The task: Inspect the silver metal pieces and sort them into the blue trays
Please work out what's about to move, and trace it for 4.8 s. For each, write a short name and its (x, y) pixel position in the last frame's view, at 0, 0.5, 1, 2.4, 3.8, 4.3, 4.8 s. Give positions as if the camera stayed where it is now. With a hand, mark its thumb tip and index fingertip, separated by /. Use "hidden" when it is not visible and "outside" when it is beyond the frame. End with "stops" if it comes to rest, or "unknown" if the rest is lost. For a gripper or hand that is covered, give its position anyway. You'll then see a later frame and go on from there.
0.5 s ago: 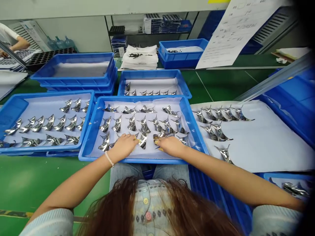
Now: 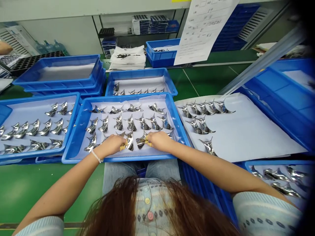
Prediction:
curved silver metal piece: (170, 136) (170, 136) (173, 142) (169, 135) (162, 127) (160, 127) (158, 127)
curved silver metal piece: (160, 143) (160, 143) (160, 139) (161, 128) hidden hidden hidden
curved silver metal piece: (141, 141) (143, 139) hidden (145, 134) (145, 134) (145, 134) hidden
thin pen with blue tip: hidden hidden hidden (192, 138) (158, 157) (177, 131) (182, 135)
left hand: (123, 145)/(123, 147) (142, 149)/(142, 147) (154, 146)/(155, 148) (159, 151)/(155, 149) (151, 143)/(157, 139) (147, 148)/(147, 150) (146, 145)/(146, 149)
right hand: (148, 142)/(148, 141) (150, 134)/(149, 134) (170, 133)/(169, 134) (173, 140)/(170, 140) (164, 129)/(164, 137) (168, 133)/(167, 138) (172, 138)/(166, 137)

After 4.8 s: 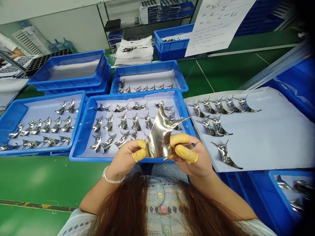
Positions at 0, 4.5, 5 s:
blue tray of silver pieces: (39, 124) (25, 140) (20, 149)
curved silver metal piece: (161, 134) (44, 128) (44, 128)
left hand: (148, 153)/(149, 155) (33, 165)/(29, 165) (64, 150)/(63, 145)

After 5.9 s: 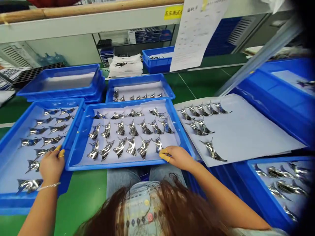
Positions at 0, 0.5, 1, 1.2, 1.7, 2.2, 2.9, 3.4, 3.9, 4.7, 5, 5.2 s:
blue tray of silver pieces: (38, 147) (46, 148) (56, 145) stops
curved silver metal piece: (158, 144) (162, 147) (162, 145) (160, 148) (154, 146) (159, 142) (161, 143) (170, 153) (171, 156) (142, 143) (142, 145) (143, 139)
left hand: (61, 149)/(61, 147) (79, 149)/(75, 144) (130, 167)/(128, 160) (138, 167)/(139, 158) (146, 162)/(146, 163) (146, 155)/(154, 153) (154, 162)/(155, 155) (149, 165)/(154, 165) (147, 167)/(151, 168) (149, 157)/(144, 170) (147, 151)/(144, 168) (144, 152)/(143, 163)
right hand: (161, 153)/(160, 154) (161, 139)/(158, 140) (164, 134)/(160, 134) (164, 135)/(158, 133) (164, 136)/(157, 133) (166, 142)/(164, 150) (167, 149)/(164, 153) (168, 159)/(163, 162) (167, 163)/(162, 166) (155, 133)/(150, 128) (153, 132)/(149, 129) (155, 131)/(152, 127)

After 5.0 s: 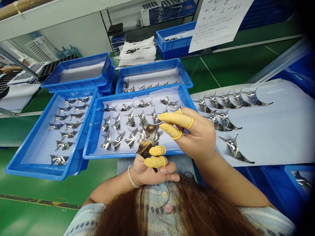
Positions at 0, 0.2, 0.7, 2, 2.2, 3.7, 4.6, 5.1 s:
blue tray of silver pieces: (60, 129) (60, 129) (60, 129) (60, 129) (60, 129) (72, 133) (65, 131) (60, 130)
curved silver metal piece: (148, 136) (150, 131) (163, 139) (164, 147) (159, 143) (37, 139) (52, 133) (52, 133)
curved silver metal piece: (157, 137) (157, 137) (157, 137) (157, 137) (157, 137) (157, 137) (157, 137) (150, 135)
thin pen with blue tip: hidden hidden hidden (208, 151) (202, 147) hidden hidden hidden
left hand: (153, 143)/(150, 160) (150, 144)/(149, 155) (143, 150)/(146, 149) (146, 154)/(149, 154) (146, 152)/(148, 156) (43, 136)/(41, 136) unknown
right hand: (161, 124)/(157, 120) (164, 122)/(160, 118) (184, 123)/(167, 131) (179, 143)/(173, 145) (175, 138)/(170, 142) unknown

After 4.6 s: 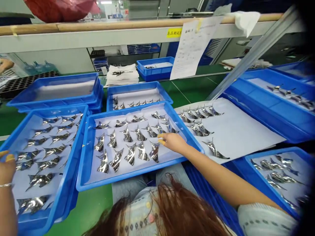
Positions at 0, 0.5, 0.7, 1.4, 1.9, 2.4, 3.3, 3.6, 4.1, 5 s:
curved silver metal piece: (155, 152) (156, 147) (170, 145) (182, 145) (186, 149) (178, 145) (194, 159) (188, 156) (183, 160) (184, 168)
right hand: (159, 142)/(157, 139) (154, 138)/(151, 138) (168, 132)/(162, 133) (203, 145)/(189, 150) (183, 143)/(182, 153) (190, 149)/(185, 157) (196, 159)/(190, 161) (193, 160)/(189, 160) (198, 148)/(175, 146) (225, 187)/(184, 165)

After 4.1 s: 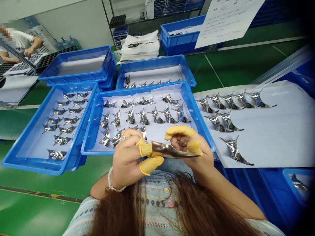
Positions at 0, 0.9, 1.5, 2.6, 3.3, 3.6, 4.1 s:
curved silver metal piece: (168, 151) (164, 159) (163, 159) (163, 166) stops
thin pen with blue tip: hidden hidden (171, 155) (173, 159) (172, 163) (173, 161) (172, 161)
right hand: (192, 142)/(167, 134) (193, 194)/(166, 156) (171, 196)/(175, 159) (163, 205)/(174, 163) (165, 204)/(170, 169) (168, 207)/(168, 165) (168, 205)/(169, 166)

